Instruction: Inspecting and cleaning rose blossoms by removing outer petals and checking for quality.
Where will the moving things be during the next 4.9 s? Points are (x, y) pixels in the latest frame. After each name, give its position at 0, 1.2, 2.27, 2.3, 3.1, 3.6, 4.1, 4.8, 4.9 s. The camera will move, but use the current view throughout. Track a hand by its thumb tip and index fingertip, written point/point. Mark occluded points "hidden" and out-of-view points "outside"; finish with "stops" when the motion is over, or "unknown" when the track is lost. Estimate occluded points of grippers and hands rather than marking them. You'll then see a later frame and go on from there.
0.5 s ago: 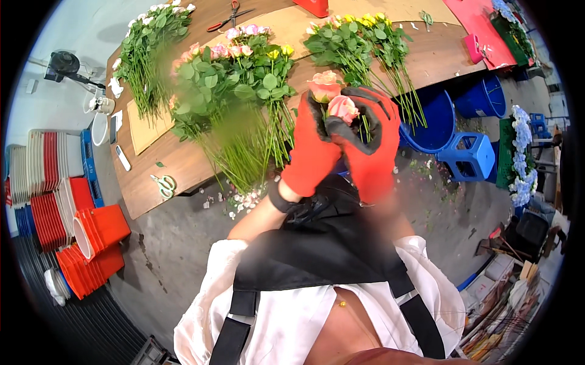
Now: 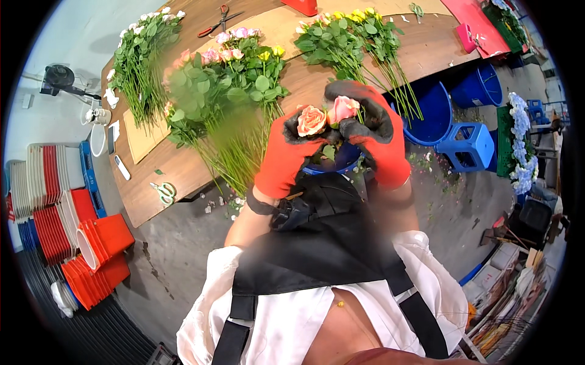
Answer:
pair of peach-pink roses: (327, 117) (307, 113) (263, 90) (261, 88) (241, 62) (320, 16) hidden hidden hidden
pair of yellow roses: (271, 55) (271, 55) (271, 55) (271, 55) (271, 55) (271, 55) (271, 55) (291, 5) outside
left hand: (323, 140)/(315, 115) (322, 135)/(318, 117) (278, 109)/(279, 94) (275, 105)/(276, 93) (255, 67)/(264, 63) (270, 112)/(269, 105) (271, 133)/(263, 129) (289, 133)/(279, 120) (281, 121)/(269, 106)
right hand: (343, 136)/(344, 94) (346, 153)/(366, 130) (355, 135)/(362, 118) (351, 136)/(360, 116) (341, 158)/(336, 134) (366, 89)/(375, 74) (315, 125)/(318, 112) (286, 81)/(284, 79) (296, 85)/(293, 78)

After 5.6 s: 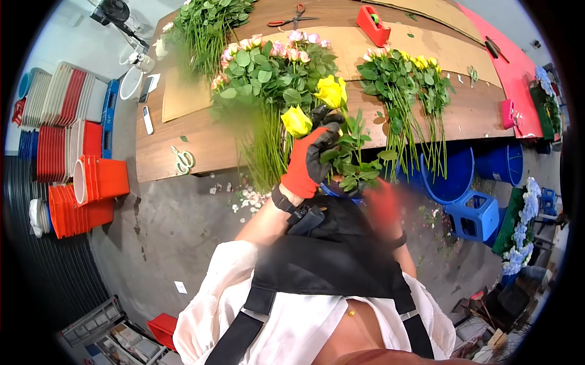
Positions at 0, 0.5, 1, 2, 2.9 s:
pair of yellow roses: (314, 107) (321, 130) (353, 156) (348, 148) (353, 152)
left hand: (334, 151)/(335, 128) (331, 146)/(331, 131) (361, 174)/(361, 143) (362, 168)/(349, 140) (370, 175)/(354, 139)
right hand: (365, 194)/(368, 175) (371, 187)/(375, 158) (383, 167)/(402, 147) (386, 171)/(407, 143) (380, 163)/(401, 147)

